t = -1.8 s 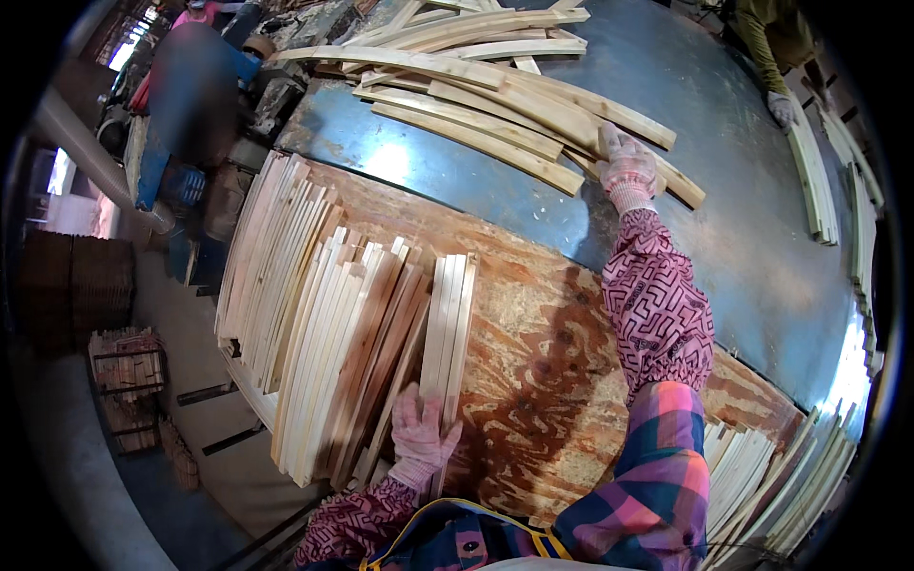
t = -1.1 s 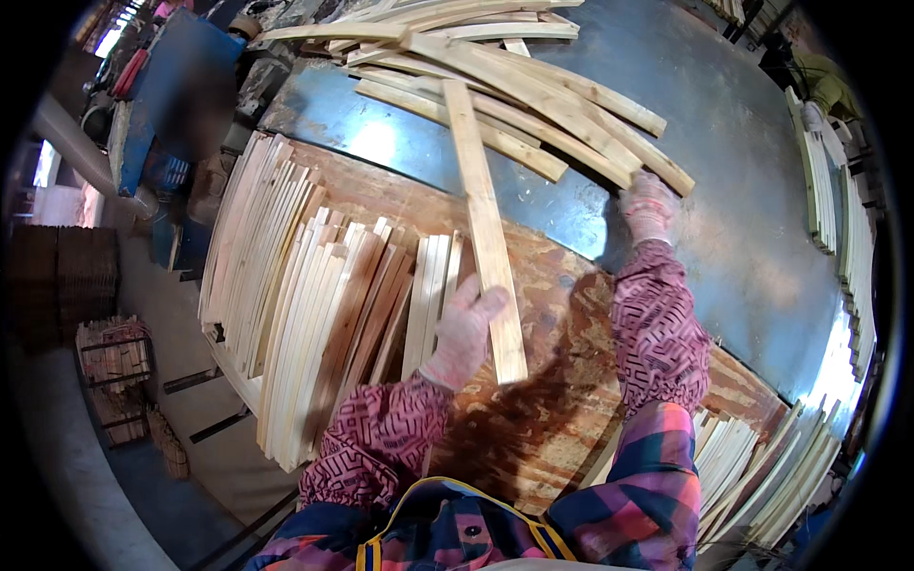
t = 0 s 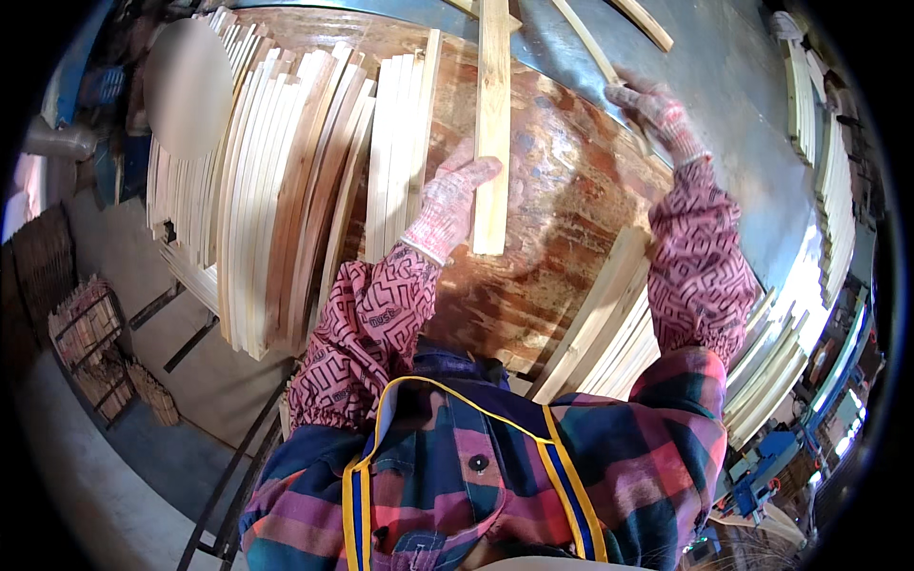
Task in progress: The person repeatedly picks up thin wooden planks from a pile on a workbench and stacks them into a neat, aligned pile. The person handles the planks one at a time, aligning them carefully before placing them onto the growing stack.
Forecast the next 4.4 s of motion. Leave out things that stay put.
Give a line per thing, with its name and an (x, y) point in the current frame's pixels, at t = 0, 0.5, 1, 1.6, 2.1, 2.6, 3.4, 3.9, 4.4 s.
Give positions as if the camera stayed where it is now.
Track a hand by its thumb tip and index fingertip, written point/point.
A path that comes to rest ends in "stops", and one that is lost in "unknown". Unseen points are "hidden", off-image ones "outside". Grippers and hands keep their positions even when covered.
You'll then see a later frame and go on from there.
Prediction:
bundle of pale wooden planks: (391, 178) (391, 178) (391, 178) (391, 178) (391, 178) (391, 178) (408, 216) (471, 215) (474, 179)
pale curved wooden plank: (493, 114) (426, 149) (431, 142) (431, 142) (431, 142) (431, 142) hidden hidden hidden
pale curved wooden plank: (593, 50) (528, 167) (443, 133) hidden hidden hidden hidden hidden hidden
yellowish curved wooden plank: outside outside outside (442, 35) (456, 109) (441, 152) hidden hidden hidden
yellowish curved wooden plank: outside outside outside outside (533, 20) (523, 155) (363, 202) (369, 182) (367, 179)
left hand: (499, 171)/(495, 138) (427, 294)/(418, 259) (444, 261)/(436, 223) (476, 61)/(484, 61) (481, 190)/(483, 159) (522, 232)/(499, 179) (362, 292)/(323, 270) (352, 237)/(343, 209) (434, 191)/(418, 145)
right hand: (617, 92)/(615, 77) (549, 261)/(514, 250) (518, 68)/(523, 53) (521, 25)/(521, 29) (587, 95)/(599, 87) (516, 281)/(516, 252) (375, 141)/(358, 147) (428, 190)/(435, 176) (641, 44)/(637, 33)

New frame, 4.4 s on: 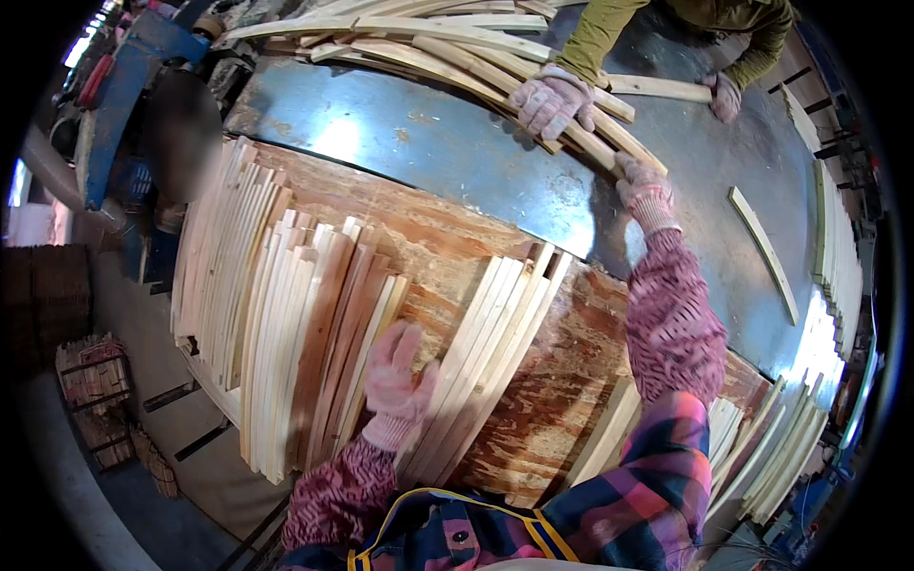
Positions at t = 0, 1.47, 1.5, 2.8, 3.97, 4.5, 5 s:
pale curved wooden plank: (521, 94) (518, 359) (515, 363) hidden hidden hidden hidden
tan wooden plank: hidden (460, 172) (471, 169) (519, 311) hidden hidden hidden
tan wooden plank: hidden hidden hidden (564, 342) (546, 372) (437, 334) (445, 353)
left hand: (437, 367)/(420, 328) (536, 353)/(542, 325) (535, 364)/(542, 329) (477, 408)/(478, 376) (545, 416)/(524, 360) (408, 419)/(393, 379) (425, 416)/(409, 385)
right hand: (629, 176)/(624, 163) (512, 232)/(543, 182) (534, 229)/(561, 177) (515, 407)/(529, 391) (530, 428)/(525, 412) (548, 194)/(560, 179) (404, 145)/(433, 113)

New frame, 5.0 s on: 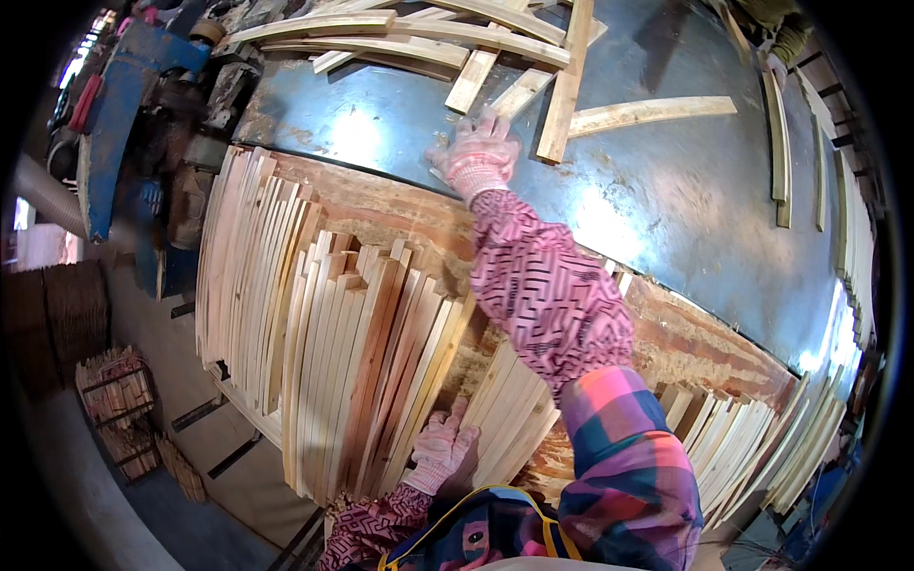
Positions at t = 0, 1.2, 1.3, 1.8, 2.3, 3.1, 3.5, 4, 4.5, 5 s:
bundle of pale wooden planks: (511, 400) (511, 400) (511, 400) (511, 400) (511, 400) (511, 400) (511, 400) (511, 400) (511, 400) (545, 460)
whitish wooden plank: (536, 79) (496, 312) (497, 303) (508, 293) (523, 347) (523, 347) (523, 347) (523, 347) (523, 347) hidden
tan curved wooden plank: (568, 79) (682, 152) (696, 215) (654, 345) (652, 354) (499, 349) (490, 384) (490, 384) (490, 384) hidden
pair of wooden planks: hidden hidden hidden hidden hidden (610, 126) (655, 118) (734, 241) (584, 399) hidden
left hand: (478, 431)/(460, 399) (462, 438)/(439, 391) (465, 420)/(444, 379) (463, 408)/(454, 378) (538, 428)/(534, 392) (471, 450)/(452, 411) (471, 447)/(448, 411) (470, 437)/(449, 399) (481, 353)/(464, 313) (537, 415)/(521, 362)
right hand: (453, 147)/(481, 112) (694, 236)/(678, 222) (696, 309)/(677, 293) (627, 433)/(609, 419) (591, 447)/(604, 424) (619, 254)/(640, 225) (565, 114)/(635, 126) (718, 287)/(702, 250) (573, 437)/(586, 418) (604, 407)/(638, 389)

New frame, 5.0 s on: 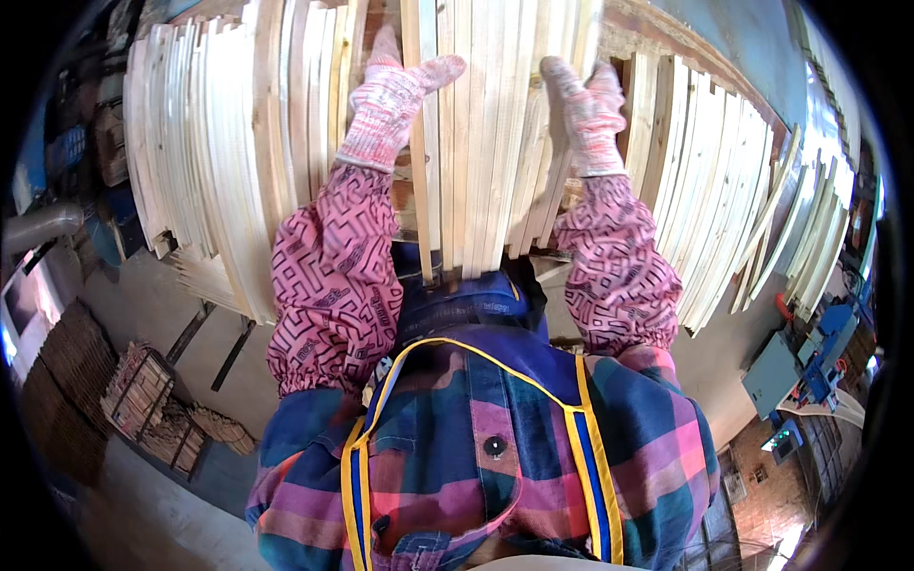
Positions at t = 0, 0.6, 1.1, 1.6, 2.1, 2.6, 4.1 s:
bundle of pale wooden planks: (493, 121) (598, 21) (506, 150) (501, 169) (492, 201) (716, 265) (678, 204)
left hand: (456, 65)/(421, 29) (505, 68)/outside (416, 199)/(426, 165) (420, 188)/(394, 155) (452, 246)/(443, 196) (665, 303)/(656, 229) (586, 244)/(565, 213)
right hand: (543, 60)/(586, 63) (640, 97)/(651, 66) (571, 236)/(567, 199) (567, 195)/(584, 174) (512, 257)/(547, 204) (715, 320)/(737, 270) (691, 246)/(688, 236)

